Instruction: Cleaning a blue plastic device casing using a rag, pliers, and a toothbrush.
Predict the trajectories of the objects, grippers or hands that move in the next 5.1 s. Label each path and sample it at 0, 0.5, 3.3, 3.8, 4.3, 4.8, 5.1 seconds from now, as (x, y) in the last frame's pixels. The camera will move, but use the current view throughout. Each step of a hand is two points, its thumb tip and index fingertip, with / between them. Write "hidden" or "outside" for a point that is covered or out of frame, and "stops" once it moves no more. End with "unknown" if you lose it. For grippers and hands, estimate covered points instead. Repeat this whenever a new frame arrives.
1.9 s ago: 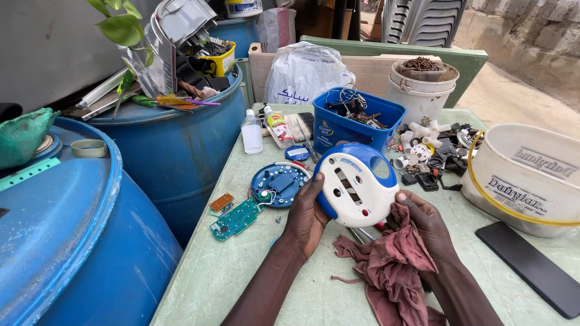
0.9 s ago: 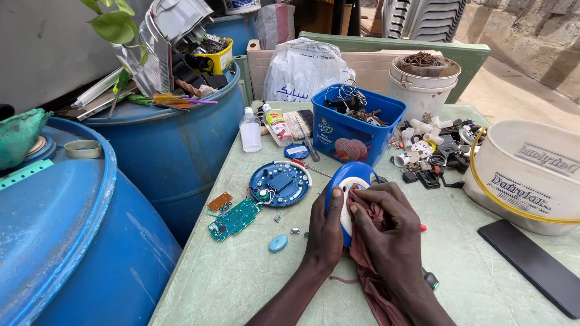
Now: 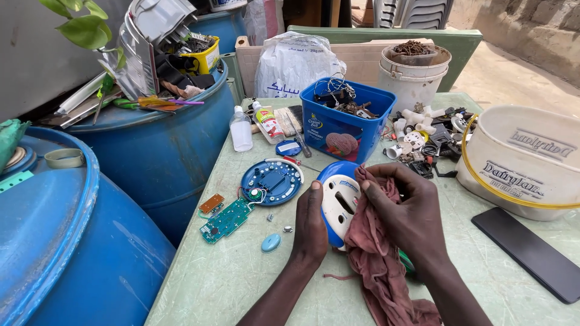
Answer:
blue and white plastic casing: (341, 201) (334, 199) (334, 195) (332, 200) (329, 197) (328, 193) (292, 169)
dusty pink rag: (378, 254) (358, 269) (329, 258) (357, 265) (349, 273) (371, 267) (372, 275)
left hand: (312, 183)/(343, 197) (317, 191)/(337, 187) (300, 170)/(315, 179) (300, 175)/(309, 188) (292, 174)/(300, 183) (286, 172)/(297, 171) (254, 151)/(273, 146)
right hand: (364, 185)/(360, 172) (330, 197)/(327, 194) (324, 261)/(330, 228) (360, 227)/(358, 216) (352, 246)/(348, 237) (380, 215)/(377, 204) (368, 230)/(360, 218)

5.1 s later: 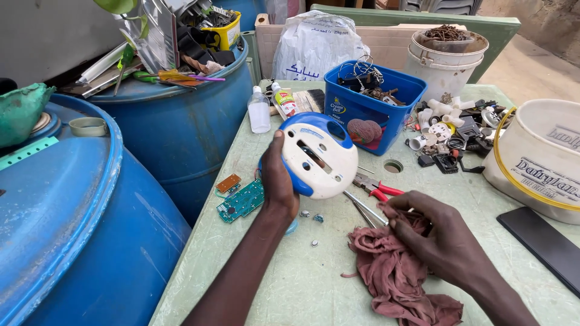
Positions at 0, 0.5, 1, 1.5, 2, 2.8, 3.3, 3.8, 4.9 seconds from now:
blue and white plastic casing: (316, 156) (286, 157) (296, 170) (256, 154) (234, 147) (236, 148) (231, 146) (226, 147) (237, 151)
dusty pink rag: (394, 270) (399, 259) (452, 214) (424, 234) (404, 181) stops
light blue oval button: (292, 226) (292, 226) (292, 226) (292, 226) (292, 226) (292, 226) (292, 226) (292, 226) (292, 148)
left hand: (279, 135)/(298, 130) (250, 137)/(264, 135) (259, 144)/(276, 146) (213, 141)/(233, 137) (189, 143)/(208, 134) (189, 139)/(209, 132) (184, 140)/(202, 133) (181, 136)/(201, 139) (195, 136)/(212, 140)
right hand: (392, 224)/(383, 210) (405, 263)/(378, 234) (471, 174)/(463, 153) (386, 199)/(380, 167) (306, 214)/(307, 224) (307, 223)/(294, 207) (300, 225)/(288, 213) (295, 150)/(286, 145) (291, 152)/(284, 146)

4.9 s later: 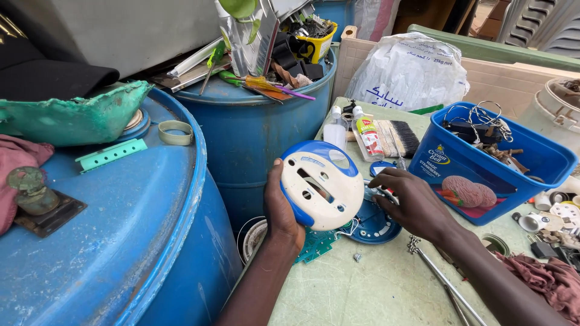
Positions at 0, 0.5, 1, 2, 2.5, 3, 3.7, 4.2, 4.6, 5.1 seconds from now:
blue and white plastic casing: (321, 186) (386, 240) (411, 265) (405, 258) (392, 247) (405, 247) (434, 265) (434, 269) (434, 277) (432, 281)
dusty pink rag: (546, 283) (552, 319) outside outside hidden hidden (503, 325) outside outside outside
left hand: (281, 160)/(294, 164) (358, 194)/(374, 213) (389, 214)/(392, 240) (383, 208)/(393, 230) (371, 200)/(379, 218) (384, 199)/(391, 216) (392, 218)/(406, 244) (397, 223)/(404, 256) (411, 231)/(409, 269) (410, 232)/(410, 270)
right hand: (378, 197)/(369, 187) (525, 266)/(519, 254) outside (495, 318)/(498, 301) unknown

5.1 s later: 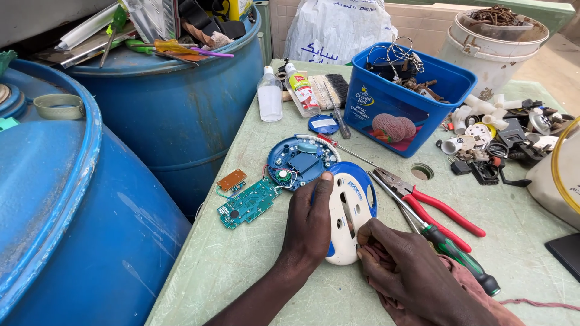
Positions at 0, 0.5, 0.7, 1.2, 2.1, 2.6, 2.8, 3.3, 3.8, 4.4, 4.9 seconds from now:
blue and white plastic casing: (350, 213) (349, 213) (349, 213) (349, 213) (333, 207) (336, 219) (347, 205) (359, 191) (352, 193) (354, 203) (355, 208)
dusty pink rag: (390, 276) (390, 279) (389, 279) (397, 281) (352, 250) (351, 253) (377, 237) (384, 254) (362, 256) (361, 198) (365, 201)
left hand: (327, 173)/(329, 207) (325, 173)/(328, 207) (325, 173)/(326, 207) (313, 170)/(327, 176) (322, 170)/(355, 180) (322, 171)/(359, 175) (333, 174)/(364, 172) (322, 165)/(331, 146) (324, 172)/(344, 169) (329, 169)/(358, 167) (336, 176)/(347, 170)
right hand: (360, 256)/(361, 250) (360, 257)/(361, 250) (360, 256)/(356, 242) (391, 232)/(375, 225) (338, 174)/(344, 174) (348, 174)/(355, 177) (377, 158)/(380, 174) (382, 211)/(376, 194) (354, 256)/(339, 223) (357, 216)/(353, 189) (366, 213)/(360, 192)

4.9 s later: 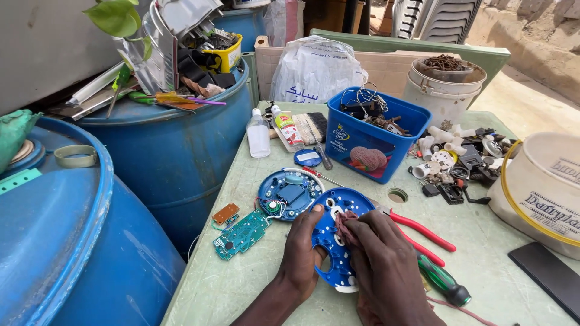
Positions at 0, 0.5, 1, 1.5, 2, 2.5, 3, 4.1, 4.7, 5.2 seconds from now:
blue and white plastic casing: (340, 237) (340, 245) (338, 230) (341, 237) (339, 233) (305, 212) (305, 211) (309, 208) (294, 175) (302, 179)
dusty pink rag: (350, 231) (356, 227) (419, 276) (408, 287) (380, 307) (430, 303) stops
red-handled pliers: (410, 230) (410, 230) (410, 230) (410, 230) (410, 230) (394, 225) (397, 229) (406, 212) (355, 240) (335, 259)
left hand: (321, 209)/(331, 204) (324, 212)/(336, 208) (301, 196)/(320, 190) (307, 203)/(320, 189) (298, 202)/(310, 189) (265, 195)/(278, 186) (270, 193)/(282, 185) (279, 194)/(287, 184) (295, 187)/(288, 169) (299, 192)/(287, 170)
right hand: (348, 241)/(342, 223) (346, 235)/(342, 222) (430, 236)/(420, 224) (348, 284)/(346, 267) (367, 297)/(358, 293) (411, 243)/(414, 224) (406, 238)/(422, 238) (399, 237)/(390, 236) (357, 261)/(333, 260) (349, 274)/(339, 289)

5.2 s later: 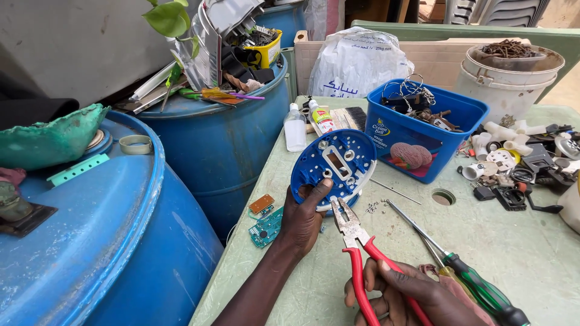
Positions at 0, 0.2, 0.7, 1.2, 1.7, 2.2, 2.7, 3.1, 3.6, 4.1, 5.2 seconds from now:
blue and white plastic casing: (333, 169) (336, 171) (342, 175) (348, 176) (345, 175) (346, 175) (342, 176) (341, 176) (349, 181) (341, 177) (342, 177)
red-handled pliers: (360, 247) (358, 249) (360, 251) (363, 255) (361, 251) (373, 250) (362, 251) stops
left hand: (329, 182)/(319, 160) (331, 183)/(320, 164) (336, 188)/(325, 165) (337, 187)/(336, 176) (336, 186)/(333, 173) (335, 184)/(333, 171) (333, 187)/(332, 172) (332, 185)/(331, 174) (339, 191)/(338, 180) (333, 188)/(330, 175) (334, 187)/(330, 173)
right hand: (378, 268)/(366, 282) (379, 268)/(368, 284) (379, 264)/(384, 285) (372, 274)/(350, 267) (370, 272)/(352, 278) (373, 276)/(379, 270) (375, 262)/(370, 285) (381, 268)/(362, 265) (371, 276)/(371, 284) (379, 268)/(365, 287) (372, 269)/(358, 290)

